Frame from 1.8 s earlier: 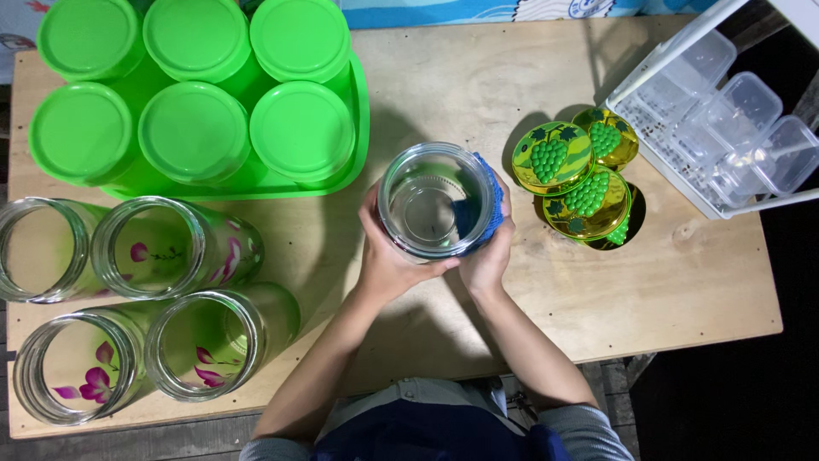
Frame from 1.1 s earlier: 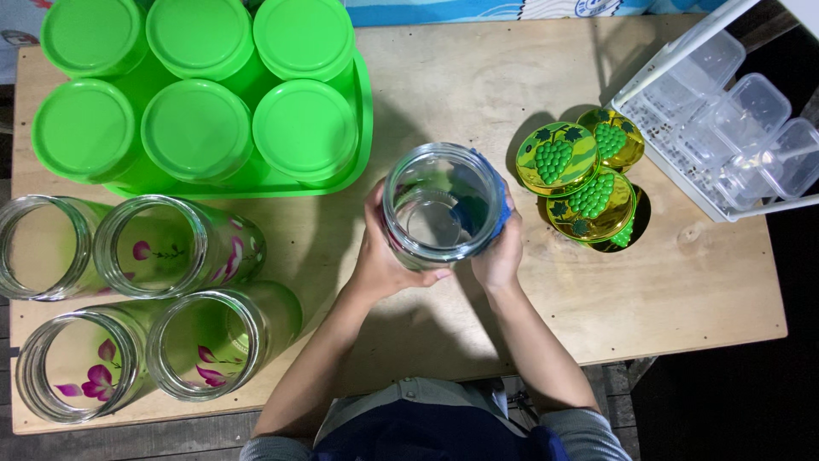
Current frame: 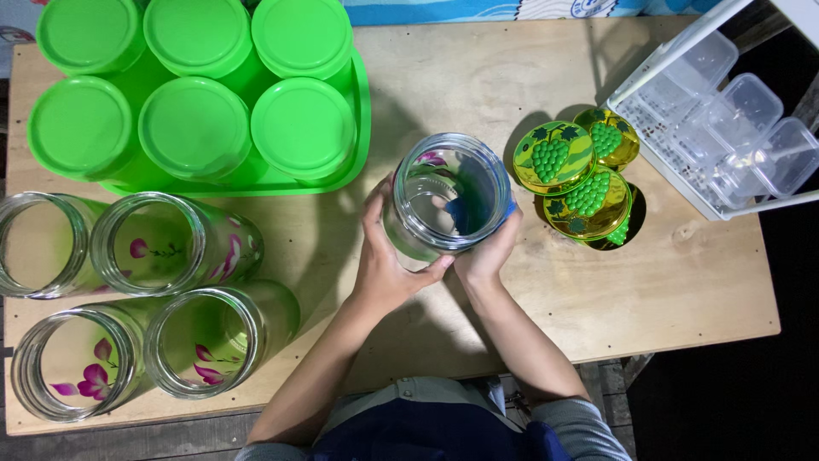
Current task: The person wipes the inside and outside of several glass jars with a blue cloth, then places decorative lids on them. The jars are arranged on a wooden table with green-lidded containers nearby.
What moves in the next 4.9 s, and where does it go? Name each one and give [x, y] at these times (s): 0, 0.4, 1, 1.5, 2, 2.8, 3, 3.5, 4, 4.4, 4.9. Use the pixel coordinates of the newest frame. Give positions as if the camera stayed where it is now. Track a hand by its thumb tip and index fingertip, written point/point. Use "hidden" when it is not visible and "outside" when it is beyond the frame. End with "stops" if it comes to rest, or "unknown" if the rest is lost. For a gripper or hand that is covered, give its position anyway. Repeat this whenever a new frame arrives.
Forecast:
clear glass jar with pink flowers: [448, 197] [441, 198] [435, 200] [446, 219] [452, 226] [439, 211] [436, 213] [433, 215] [433, 224] [413, 202] [434, 216]
blue cloth: [484, 195] [488, 216] [488, 200] [466, 177] [471, 204] [490, 207] [489, 205] [464, 171] [448, 166] [466, 201] [455, 202]
left hand: [456, 263]/[379, 187] [461, 259]/[380, 173] [447, 267]/[385, 170] [445, 287]/[407, 179] [448, 298]/[415, 183] [458, 279]/[373, 178] [456, 274]/[376, 182] [442, 278]/[375, 182] [434, 290]/[382, 185] [430, 265]/[360, 174] [430, 283]/[386, 176]
right hand: [515, 201]/[482, 171] [504, 217]/[488, 176] [507, 195]/[479, 173] [495, 165]/[460, 171] [507, 182]/[474, 183] [508, 219]/[483, 189] [506, 211]/[476, 181] [497, 182]/[459, 177] [488, 169]/[458, 176] [485, 203]/[463, 168] [481, 172]/[453, 180]

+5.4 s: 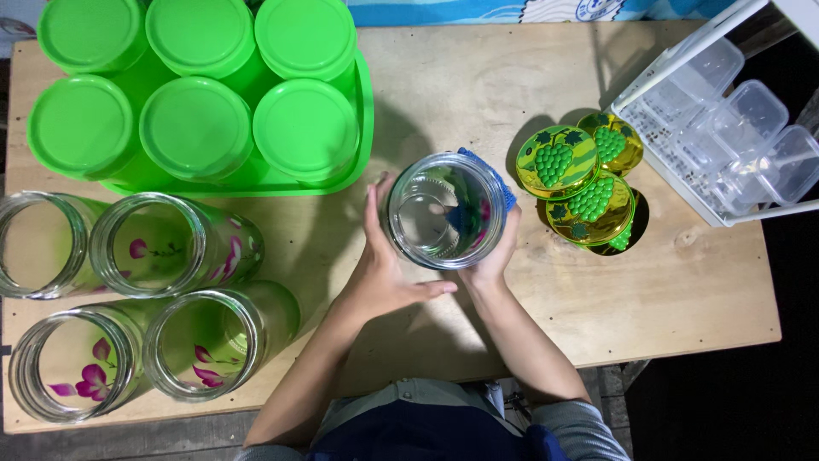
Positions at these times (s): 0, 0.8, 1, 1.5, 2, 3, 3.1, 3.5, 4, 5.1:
clear glass jar with pink flowers: [445, 211] [424, 210] [423, 208] [429, 214] [443, 221] [430, 205] [436, 211] [447, 223] [444, 214] [434, 208]
blue cloth: [486, 195] [465, 176] [473, 192] [457, 163] [451, 164] [457, 176] [460, 180] [445, 173] [428, 160] [433, 158]
left hand: [450, 289]/[366, 188] [439, 276]/[366, 181] [435, 272]/[366, 177] [437, 279]/[377, 180] [453, 283]/[397, 189] [380, 203]/[431, 201] [381, 202]/[446, 205] [392, 226]/[467, 226] [393, 222]/[471, 237] [459, 249]/[393, 175]
right hand: [514, 200]/[479, 182] [489, 176]/[454, 171] [493, 192]/[460, 171] [491, 174]/[455, 172] [489, 157]/[459, 165] [479, 181]/[453, 157] [478, 187]/[451, 161] [444, 178]/[441, 172] [428, 156]/[430, 161] [435, 182]/[433, 141]

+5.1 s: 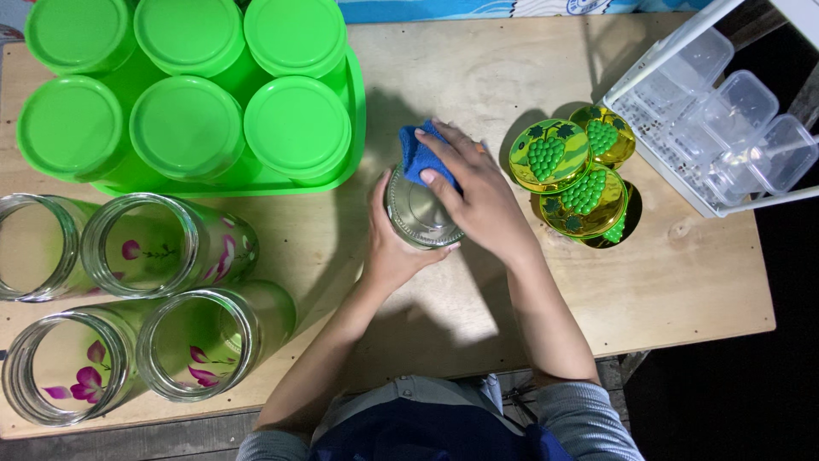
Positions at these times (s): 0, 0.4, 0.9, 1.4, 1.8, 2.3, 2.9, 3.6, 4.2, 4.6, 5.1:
clear glass jar with pink flowers: [426, 205] [426, 197] [423, 198] [424, 200] [427, 200] [421, 210] [421, 211] [432, 200] [433, 200] [413, 190] [435, 211]
blue cloth: [424, 155] [412, 188] [406, 197] [411, 195] [424, 204] [424, 196] [417, 195] [406, 213] [407, 211] [405, 227] [410, 219]
left hand: [452, 246]/[385, 173] [451, 245]/[377, 170] [445, 249]/[375, 174] [445, 252]/[372, 176] [441, 235]/[393, 175] [444, 259]/[374, 178] [445, 262]/[378, 179] [435, 244]/[426, 197] [434, 242]/[428, 197] [428, 234]/[361, 169] [437, 264]/[432, 209]
right hand: [426, 178]/[423, 138] [421, 228]/[403, 187] [415, 244]/[399, 197] [415, 233]/[394, 188] [396, 252]/[383, 203] [405, 237]/[399, 180] [392, 235]/[383, 179] [395, 256]/[370, 216] [392, 254]/[373, 212] [409, 272]/[382, 231] [398, 271]/[365, 229]

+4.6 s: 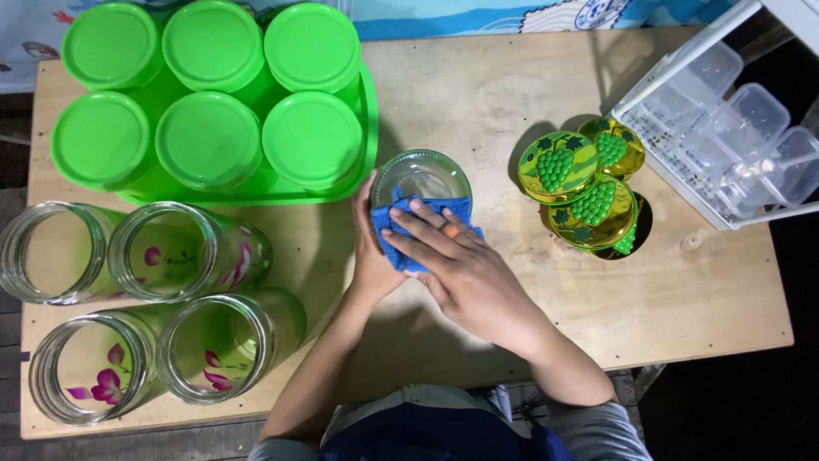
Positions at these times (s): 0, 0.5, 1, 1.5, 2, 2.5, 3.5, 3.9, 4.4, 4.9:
clear glass jar with pink flowers: [421, 196] [443, 217] [438, 232] [433, 229] [434, 221] [435, 210] [432, 220] [443, 218] [446, 229] [446, 228]
blue cloth: [412, 230] [417, 222] [439, 196] [444, 193] [444, 222] [426, 235] [485, 195] [516, 226] [493, 216] [474, 205]
left hand: [435, 239]/[371, 175] [444, 269]/[439, 214] [456, 280]/[401, 189] [447, 282]/[396, 186] [446, 277]/[391, 186] [442, 254]/[387, 179] [437, 266]/[394, 187] [385, 206]/[439, 205] [391, 225]/[460, 232] [398, 236]/[468, 241]
right hand: [416, 274]/[390, 234] [405, 273]/[374, 231] [407, 234]/[394, 180] [435, 234]/[430, 173] [433, 267]/[412, 212] [409, 293]/[381, 242] [497, 197]/[476, 172] [489, 259]/[504, 190] [481, 209]/[481, 184] [467, 202]/[464, 189]

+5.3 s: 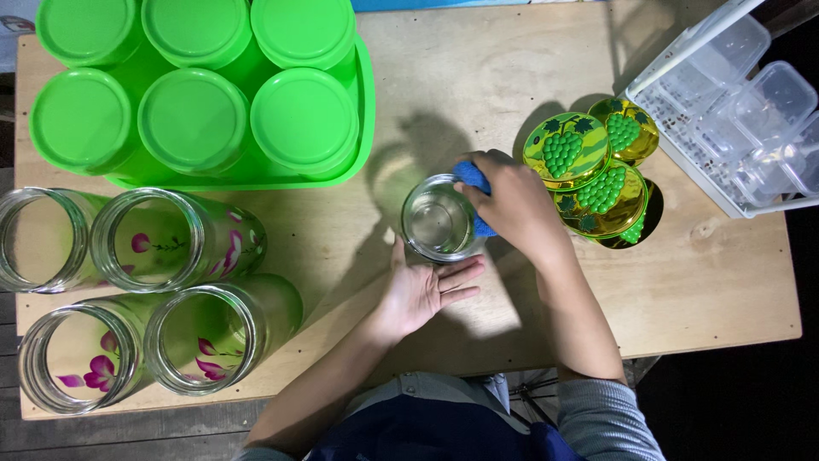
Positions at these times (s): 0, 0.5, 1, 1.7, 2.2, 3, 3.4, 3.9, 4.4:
blue cloth: [473, 187] [507, 205] [491, 221] [512, 249] [467, 291] [372, 254] [371, 263] [350, 261] [364, 259]
left hand: [398, 229]/[467, 242] [422, 287]/[420, 255] [471, 273]/[393, 201] [462, 266]/[416, 176] [451, 295]/[447, 243] [341, 294]/[351, 257] [349, 297]/[339, 248] [349, 279]/[324, 235] [384, 269]/[367, 221]
right hand: [460, 187]/[464, 162] [509, 210]/[511, 155] [495, 230]/[475, 177] [494, 245]/[505, 196] [478, 311]/[471, 258] [401, 305]/[373, 279] [378, 304]/[343, 272] [369, 282]/[352, 241] [386, 275]/[377, 240]

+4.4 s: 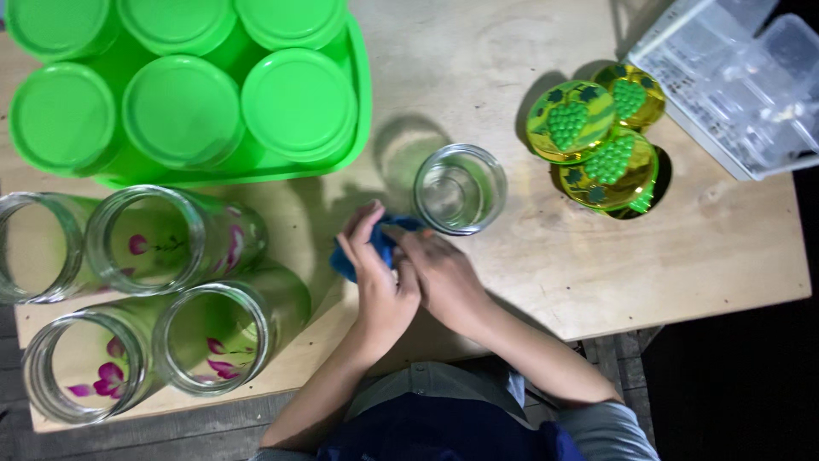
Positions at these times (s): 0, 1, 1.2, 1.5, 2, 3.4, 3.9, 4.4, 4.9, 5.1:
clear glass jar with pink flowers: [458, 190] [458, 190] [458, 190] [458, 190] [458, 190] [458, 190] [458, 182] [452, 188] [441, 172] [439, 167]
gold lid with green grapes: [571, 120] [571, 120] [571, 120] [571, 120] [575, 114] [602, 141] [501, 171] [466, 175] [446, 167] [444, 162]
left hand: [396, 256]/[377, 207] [582, 204]/[588, 144] [584, 194]/[585, 134] [580, 179]/[544, 121] [551, 191]/[524, 127] [539, 249]/[517, 157] [480, 241]/[418, 158] [474, 231]/[416, 149] [462, 214]/[405, 145] [464, 217]/[405, 146]
right hand: [398, 262]/[388, 226] [629, 204]/[628, 168] [638, 185]/[639, 147] [628, 153]/[638, 106] [571, 159]/[615, 67] [588, 212]/[670, 67] [511, 238]/[517, 113] [464, 251]/[474, 109] [452, 234]/[423, 109] [432, 223]/[435, 103]

